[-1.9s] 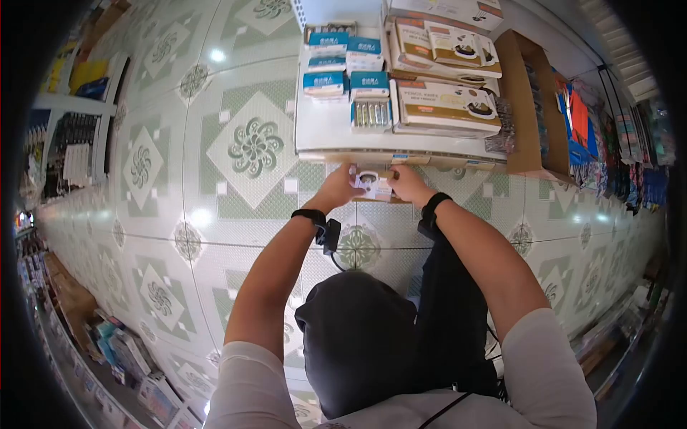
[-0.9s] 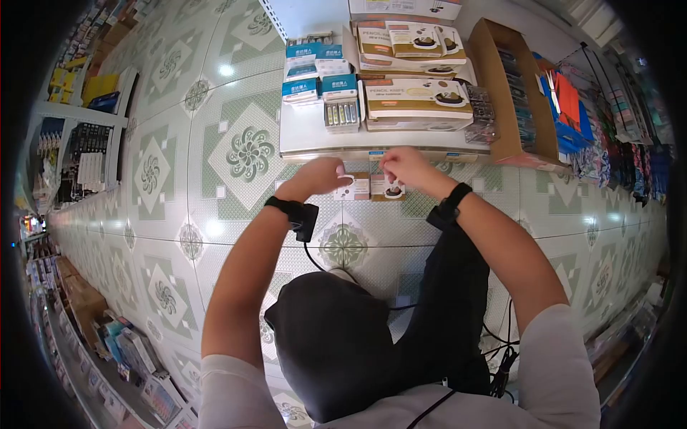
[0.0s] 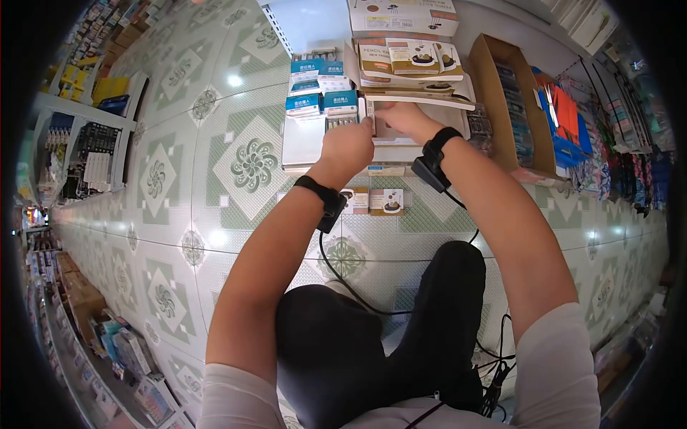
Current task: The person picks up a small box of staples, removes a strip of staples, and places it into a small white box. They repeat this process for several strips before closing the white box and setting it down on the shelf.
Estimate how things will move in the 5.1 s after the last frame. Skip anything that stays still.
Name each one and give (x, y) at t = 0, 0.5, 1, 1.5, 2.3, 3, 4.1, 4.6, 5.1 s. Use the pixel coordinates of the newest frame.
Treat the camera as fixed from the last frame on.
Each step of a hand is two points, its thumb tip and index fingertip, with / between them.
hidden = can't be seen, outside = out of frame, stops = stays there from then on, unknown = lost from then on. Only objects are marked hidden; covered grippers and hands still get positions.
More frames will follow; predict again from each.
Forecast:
small white and gold box: hidden (375, 118) (385, 118) (394, 118) (392, 200) (389, 193) (381, 200) stops
left hand: (363, 138)/(364, 125) (360, 131)/(356, 131) (368, 135)/(359, 129) (371, 143)/(367, 132) (385, 176)/(381, 169) (383, 197)/(377, 196) (370, 217)/(371, 185) (366, 213)/(369, 189) (369, 218)/(369, 189)
right hand: (373, 113)/(377, 113) (369, 115)/(371, 117) (386, 111)/(390, 113) (409, 110)/(404, 107) (408, 187)/(398, 171) (394, 208)/(387, 178) (391, 209)/(379, 186) (386, 204)/(380, 189) (386, 209)/(383, 186)

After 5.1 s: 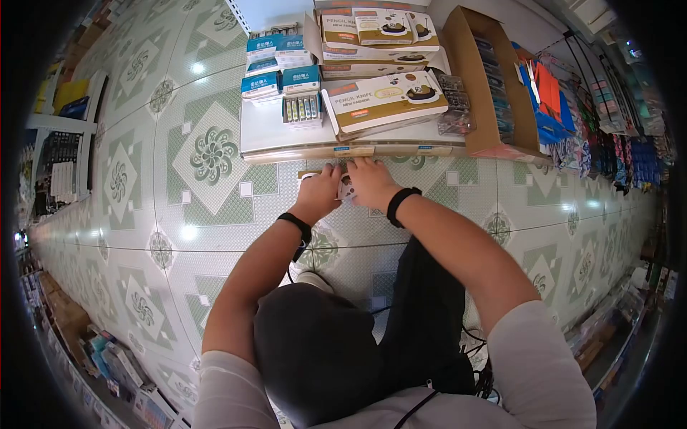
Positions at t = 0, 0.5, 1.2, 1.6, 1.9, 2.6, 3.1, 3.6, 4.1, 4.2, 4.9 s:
small white and gold box: (347, 186) (358, 188) (358, 188) (358, 188) (358, 188) (349, 187) (347, 187) (372, 172) (364, 125) (364, 115) (356, 97)
left hand: (339, 203)/(337, 172) (359, 149)/(357, 133) (339, 95)/(335, 81) (342, 124)/(338, 124) (341, 129)/(338, 124) (337, 202)/(344, 176) (337, 203)/(338, 169) (360, 198)/(365, 148) (365, 152)/(349, 94) (361, 144)/(346, 86) (334, 116)/(329, 104)
right hand: (356, 193)/(352, 168) (404, 151)/(402, 135) (397, 98)/(399, 80) (395, 103)/(398, 89) (396, 128)/(396, 113) (369, 198)/(360, 179) (358, 185)/(350, 168) (382, 199)/(374, 154) (368, 156)/(369, 104) (365, 146)/(367, 93) (346, 105)/(348, 82)

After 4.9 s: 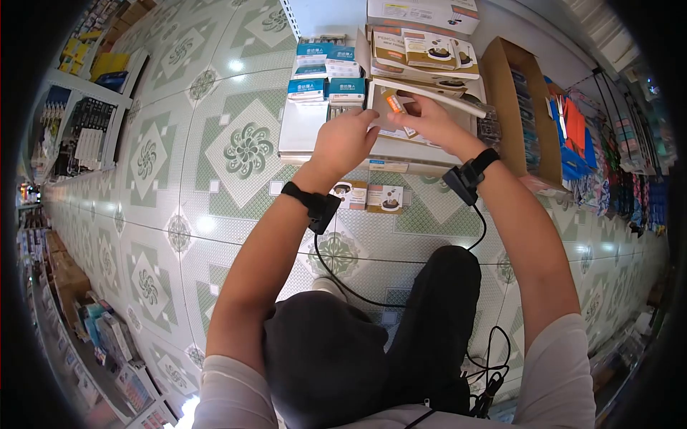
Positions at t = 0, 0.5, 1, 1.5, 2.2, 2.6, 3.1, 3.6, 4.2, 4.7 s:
small white and gold box: (384, 198) (384, 198) (384, 198) (384, 198) (384, 198) (384, 198) (384, 198) (376, 200) (402, 184) (409, 121)
small white and gold box: (399, 114) (388, 112) (381, 113) (376, 121) hidden hidden hidden hidden hidden hidden
left hand: (377, 128)/(373, 117) (377, 135)/(378, 134) (373, 135)/(374, 133) (371, 134)/(370, 128) (368, 136)/(365, 132) (378, 190)/(362, 193) (348, 208)/(351, 186) (347, 207)/(351, 184) (367, 183)/(363, 170) (375, 163)/(378, 134)
right hand: (389, 120)/(392, 98) (376, 105)/(378, 114) (369, 103)/(365, 112) (373, 104)/(365, 111) (384, 131)/(383, 121) (392, 209)/(390, 203) (387, 206)/(379, 184) (383, 202)/(378, 187) (399, 176)/(404, 163) (417, 108)/(415, 106)

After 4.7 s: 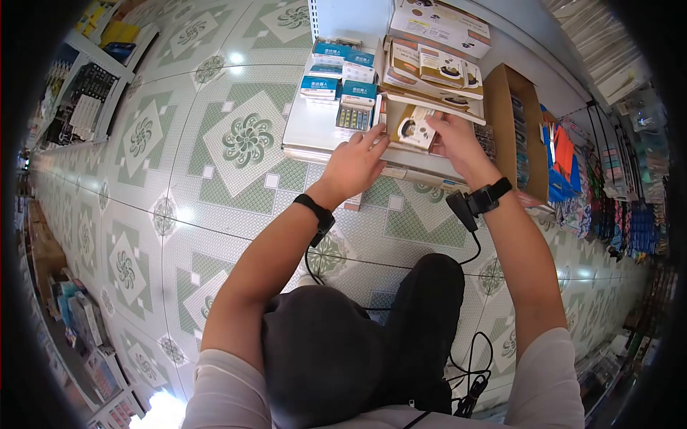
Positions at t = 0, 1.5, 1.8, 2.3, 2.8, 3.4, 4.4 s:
small white and gold box: (352, 201) (352, 201) (352, 201) (348, 198) (362, 207) (432, 144) (395, 122)
small white and gold box: (418, 129) (394, 120) (398, 123) stops
left hand: (379, 164)/(386, 138) (365, 171)/(374, 156) (348, 211)/(359, 187) (334, 208)/(346, 179) (347, 211)/(371, 185) (390, 157)/(402, 128) (373, 156)/(391, 132)
right hand: (426, 118)/(422, 116) (391, 118)/(398, 118) (374, 189)/(378, 191) (362, 195)/(368, 204) (362, 197)/(372, 189) (433, 140)/(429, 141) (399, 119)/(398, 111)

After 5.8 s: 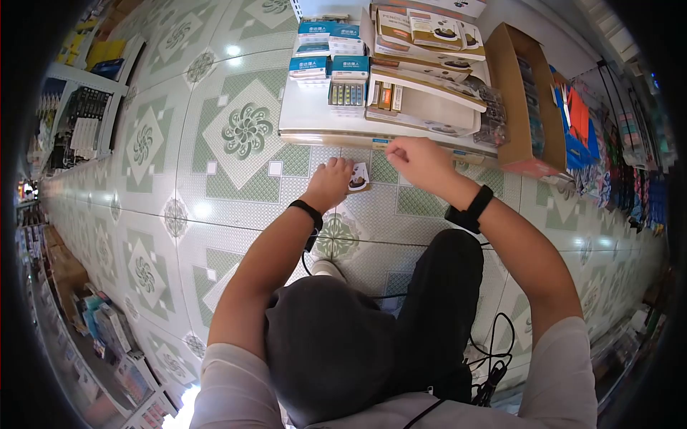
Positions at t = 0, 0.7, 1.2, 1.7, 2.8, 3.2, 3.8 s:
small white and gold box: (355, 177) (371, 188) (443, 132) (425, 85) (410, 101) stops
left hand: (343, 194)/(348, 163) (350, 207)/(371, 172) (392, 138)/(401, 112) (378, 118)/(390, 109) stops
right hand: (392, 157)/(390, 155) (371, 192)/(374, 176) (444, 129)/(440, 135) (425, 80)/(435, 88) (414, 128)/(420, 111) (430, 119)/(427, 121) (474, 121)/(473, 115)

